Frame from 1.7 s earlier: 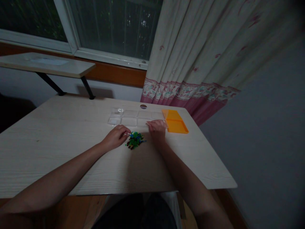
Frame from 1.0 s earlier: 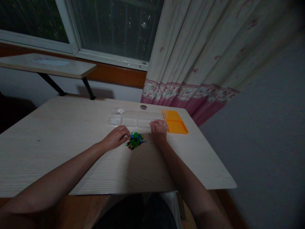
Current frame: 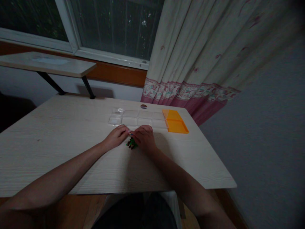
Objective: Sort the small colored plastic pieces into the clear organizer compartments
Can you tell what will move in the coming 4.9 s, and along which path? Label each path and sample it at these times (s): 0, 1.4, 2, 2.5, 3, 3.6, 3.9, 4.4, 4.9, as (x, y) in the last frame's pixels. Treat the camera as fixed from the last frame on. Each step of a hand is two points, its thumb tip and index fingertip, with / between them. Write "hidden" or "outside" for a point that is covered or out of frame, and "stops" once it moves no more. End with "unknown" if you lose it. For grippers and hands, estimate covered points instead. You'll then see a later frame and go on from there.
small yellow plastic piece: (131, 132) (148, 123) hidden hidden hidden hidden hidden hidden hidden
small yellow plastic piece: hidden hidden (129, 133) (130, 133) (130, 133) (132, 133) (149, 123) (145, 123) hidden
right hand: (132, 136)/(131, 133) (150, 123)/(148, 123) (134, 136)/(133, 133) (132, 137)/(131, 135) (132, 137)/(132, 136) (133, 136)/(132, 136) (150, 122)/(149, 123) (148, 125)/(145, 124) (141, 133)/(140, 133)

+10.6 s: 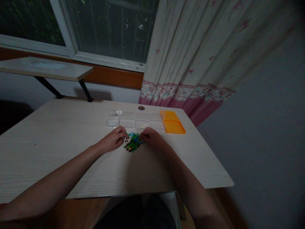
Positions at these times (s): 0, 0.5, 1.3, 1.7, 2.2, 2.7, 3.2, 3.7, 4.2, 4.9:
small yellow plastic piece: hidden hidden hidden hidden hidden hidden hidden (126, 131) (129, 132) (141, 127)
left hand: (124, 139)/(130, 139) (127, 140)/(129, 140) (127, 140)/(128, 139) (127, 141)/(128, 141) (128, 140)/(128, 141) (126, 133)/(126, 135) (132, 146)/(131, 148) (126, 131)/(125, 133) (128, 132)/(127, 135) (125, 129)/(127, 130)
right hand: (142, 137)/(140, 137) (142, 136)/(140, 137) (142, 136)/(140, 138) (142, 136)/(140, 137) (142, 136)/(140, 137) (142, 136)/(141, 139) (138, 139)/(140, 145) (142, 135)/(137, 133) (134, 137)/(132, 134) (142, 127)/(141, 128)

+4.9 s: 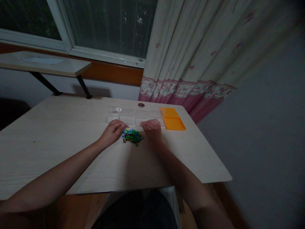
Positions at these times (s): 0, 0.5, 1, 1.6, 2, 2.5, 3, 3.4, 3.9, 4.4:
small yellow plastic piece: hidden hidden hidden hidden (124, 135) (127, 131) (129, 131) (135, 128) (146, 122) hidden
left hand: (125, 126)/(127, 127) (125, 127)/(126, 128) (122, 135)/(125, 134) (123, 139)/(124, 139) (124, 137)/(124, 138) (126, 129)/(126, 133) (128, 130)/(127, 135) (129, 130)/(129, 134) (128, 131)/(130, 132) (132, 141)/(137, 133)
right hand: (142, 124)/(141, 125) (147, 122)/(146, 122) (151, 120)/(149, 121) (150, 121)/(149, 122) (149, 121)/(148, 122) (142, 125)/(141, 125) (131, 134)/(129, 132) (136, 129)/(134, 128) (147, 122)/(146, 122) (148, 121)/(147, 120)

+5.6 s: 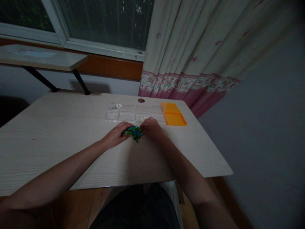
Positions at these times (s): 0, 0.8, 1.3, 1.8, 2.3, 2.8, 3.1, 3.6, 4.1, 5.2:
small green plastic piece: hidden hidden (126, 128) (123, 122) (121, 121) (122, 119) (119, 118) (117, 118) (117, 118) (122, 115)
small green plastic piece: hidden hidden hidden hidden hidden hidden hidden hidden (138, 132) (140, 123)
left hand: (130, 135)/(135, 127) (128, 132)/(126, 129) (127, 128)/(125, 130) (124, 121)/(123, 124) (124, 120)/(122, 122) (122, 119)/(121, 120) (119, 117)/(117, 121) (118, 117)/(117, 121) (119, 118)/(117, 124) (121, 116)/(122, 113)
right hand: (142, 128)/(140, 128) (151, 117)/(150, 118) (150, 117)/(150, 118) (150, 117)/(149, 118) (149, 117)/(149, 118) (150, 118)/(148, 118) (148, 118)/(147, 118) (140, 128)/(139, 127) (140, 137)/(137, 135) (141, 125)/(138, 124)

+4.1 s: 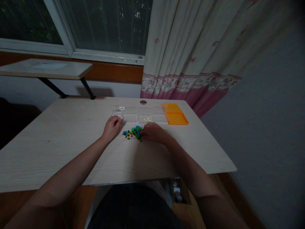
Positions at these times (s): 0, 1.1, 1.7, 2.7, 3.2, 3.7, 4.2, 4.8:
small green plastic piece: (142, 132) (143, 124) (165, 114) (164, 116) (160, 117) (160, 118) (158, 115) (139, 125)
left hand: (123, 119)/(121, 125) (125, 118)/(126, 115) (125, 121)/(124, 120) (127, 122)/(125, 124) (127, 122)/(125, 124) (127, 122)/(125, 124) (126, 118)/(126, 118) (135, 125)/(137, 125)
right hand: (144, 137)/(140, 135) (144, 125)/(142, 125) (166, 114)/(165, 114) (165, 117)/(165, 116) (161, 118)/(161, 118) (161, 118)/(160, 118) (160, 116)/(158, 114) (139, 126)/(138, 127)

